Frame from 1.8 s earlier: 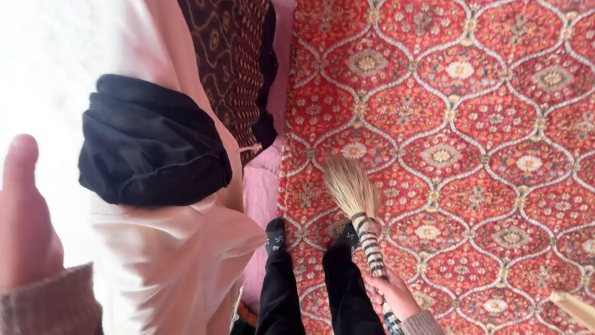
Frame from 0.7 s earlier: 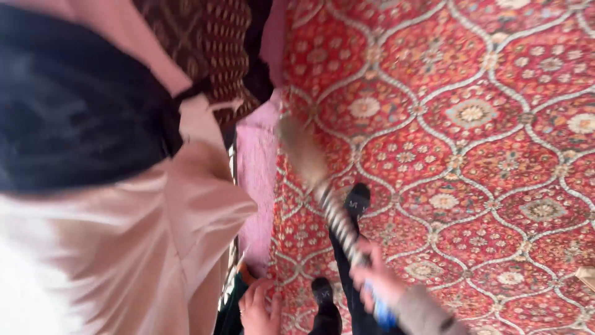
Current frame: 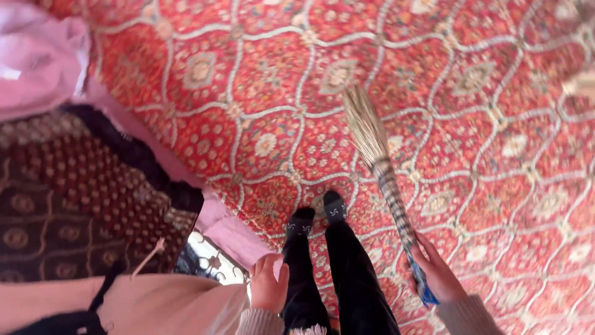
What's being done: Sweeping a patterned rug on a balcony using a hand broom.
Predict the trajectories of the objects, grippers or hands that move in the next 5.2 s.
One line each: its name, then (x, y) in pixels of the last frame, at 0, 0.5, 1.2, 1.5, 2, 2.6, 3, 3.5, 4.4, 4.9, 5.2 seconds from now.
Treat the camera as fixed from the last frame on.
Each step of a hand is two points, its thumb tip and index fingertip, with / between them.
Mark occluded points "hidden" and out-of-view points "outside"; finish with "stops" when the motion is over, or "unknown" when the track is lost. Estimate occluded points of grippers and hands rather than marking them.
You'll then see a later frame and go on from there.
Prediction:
straw hand broom with striped handle: (387, 181) (338, 229) (424, 259) (488, 245) (478, 200) (555, 234) outside (562, 226) (560, 285) (570, 300) (559, 264)
left hand: (284, 271)/(282, 261) (271, 241)/(268, 237) (342, 262)/(335, 254) (359, 262)/(354, 256) (391, 265)/(389, 260) (428, 204)/(418, 201) (486, 178)/(472, 177) (519, 214)/(502, 213) (550, 219)/(529, 217) (552, 218)/(532, 215) (560, 218)/(538, 216)
right hand: (412, 257)/(409, 238) (317, 271)/(309, 266) (390, 296)/(381, 288) (464, 323)/(466, 301) (465, 268)/(461, 244) (563, 316)/(572, 298) (584, 266)/(583, 272) (575, 310)/(576, 308) outside outside outside

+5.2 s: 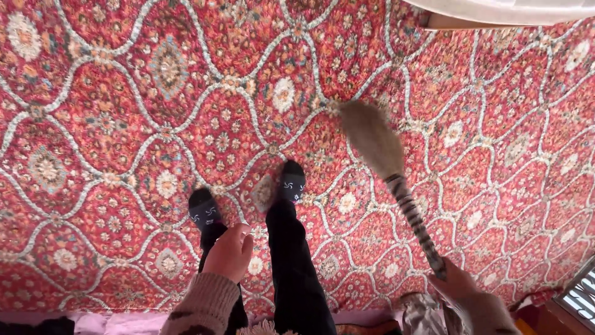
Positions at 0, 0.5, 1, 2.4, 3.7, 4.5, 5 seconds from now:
straw hand broom with striped handle: (397, 186) (395, 143) (422, 60) (129, 196) (62, 128) outside outside
left hand: (250, 232)/(249, 227) (256, 225)/(255, 221) (235, 216)/(236, 211) (74, 286)/(92, 268) (49, 277)/(67, 268) (74, 152)/(93, 147) (40, 122)/(53, 119)
right hand: (429, 277)/(436, 272) (375, 227)/(380, 221) (428, 156)/(436, 142) (167, 303)/(180, 272) (128, 253)/(141, 233) (159, 45)/(165, 46) outside

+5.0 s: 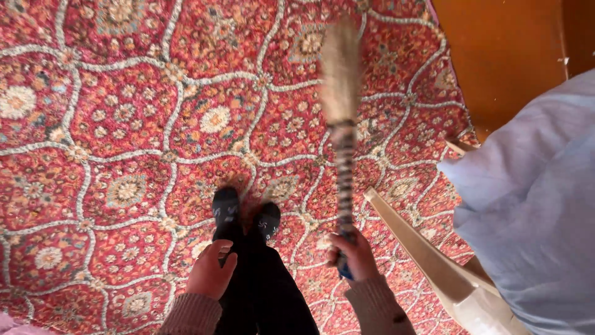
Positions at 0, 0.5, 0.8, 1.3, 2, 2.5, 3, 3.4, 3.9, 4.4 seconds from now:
straw hand broom with striped handle: (343, 140) outside (398, 75) outside outside outside (113, 330) outside outside outside
left hand: (234, 256)/(232, 246) (198, 204)/(200, 197) (185, 180)/(187, 173) (250, 223)/(243, 214) outside outside outside outside outside outside
right hand: (326, 236)/(331, 236) (207, 111)/(217, 110) (358, 154)/(363, 155) outside outside outside outside/(147, 314) outside outside outside

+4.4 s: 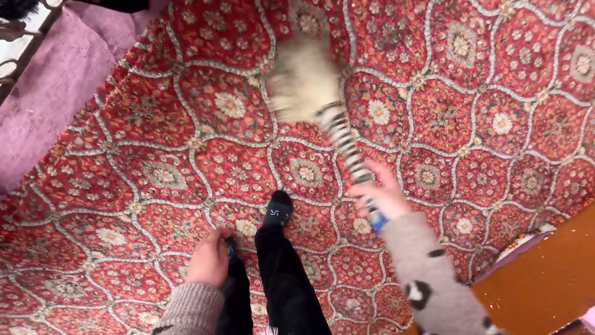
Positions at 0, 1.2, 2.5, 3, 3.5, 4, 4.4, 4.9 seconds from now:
straw hand broom with striped handle: (335, 123) (221, 29) outside outside outside (400, 136) outside (365, 160)
left hand: (221, 239)/(231, 236) (211, 116)/(211, 118) outside outside outside outside outside outside
right hand: (344, 196)/(354, 163) (249, 129)/(257, 103) outside outside outside (353, 118)/(345, 132) outside (351, 139)/(361, 145)

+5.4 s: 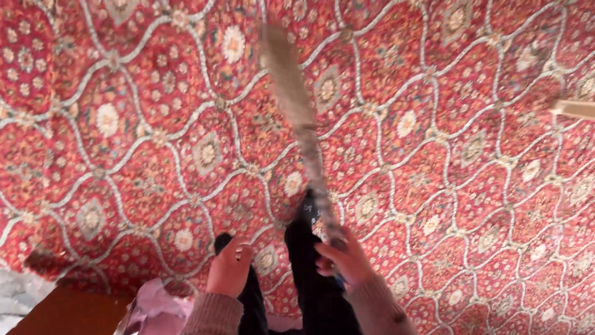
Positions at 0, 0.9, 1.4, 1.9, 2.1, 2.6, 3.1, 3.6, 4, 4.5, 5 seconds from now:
straw hand broom with striped handle: (307, 144) (469, 184) (484, 108) outside outside outside outside outside (464, 20) (392, 66) (407, 92)
left hand: (248, 247)/(250, 243) (318, 151)/(315, 152) (357, 97)/(351, 104) (372, 94)/(361, 104) (407, 72)/(391, 85) (398, 54)/(390, 56) (363, 17)/(362, 5) outside outside outside outside
right hand: (318, 247)/(329, 231) (432, 224)/(442, 227) (490, 203)/(499, 202) (400, 60)/(386, 71) (525, 52)/(516, 56) outside outside outside outside (513, 5)/outside (483, 45)/(479, 37)

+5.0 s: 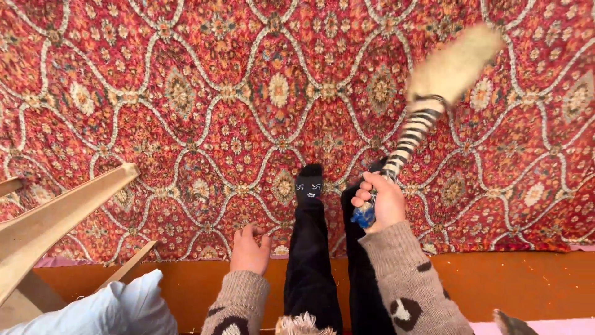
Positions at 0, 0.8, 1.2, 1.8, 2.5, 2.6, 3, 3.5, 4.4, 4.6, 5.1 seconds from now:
straw hand broom with striped handle: (423, 114) (378, 117) (538, 67) outside outside outside outside outside outside outside outside
left hand: (266, 236)/(263, 234) (264, 235)/(263, 231) (355, 181)/(349, 180) (421, 119)/(405, 120) outside outside outside outside outside outside outside
right hand: (364, 177)/(373, 181) (327, 216)/(338, 214) (491, 141)/(494, 146) (580, 70)/(566, 51) outside outside outside outside outside outside unknown

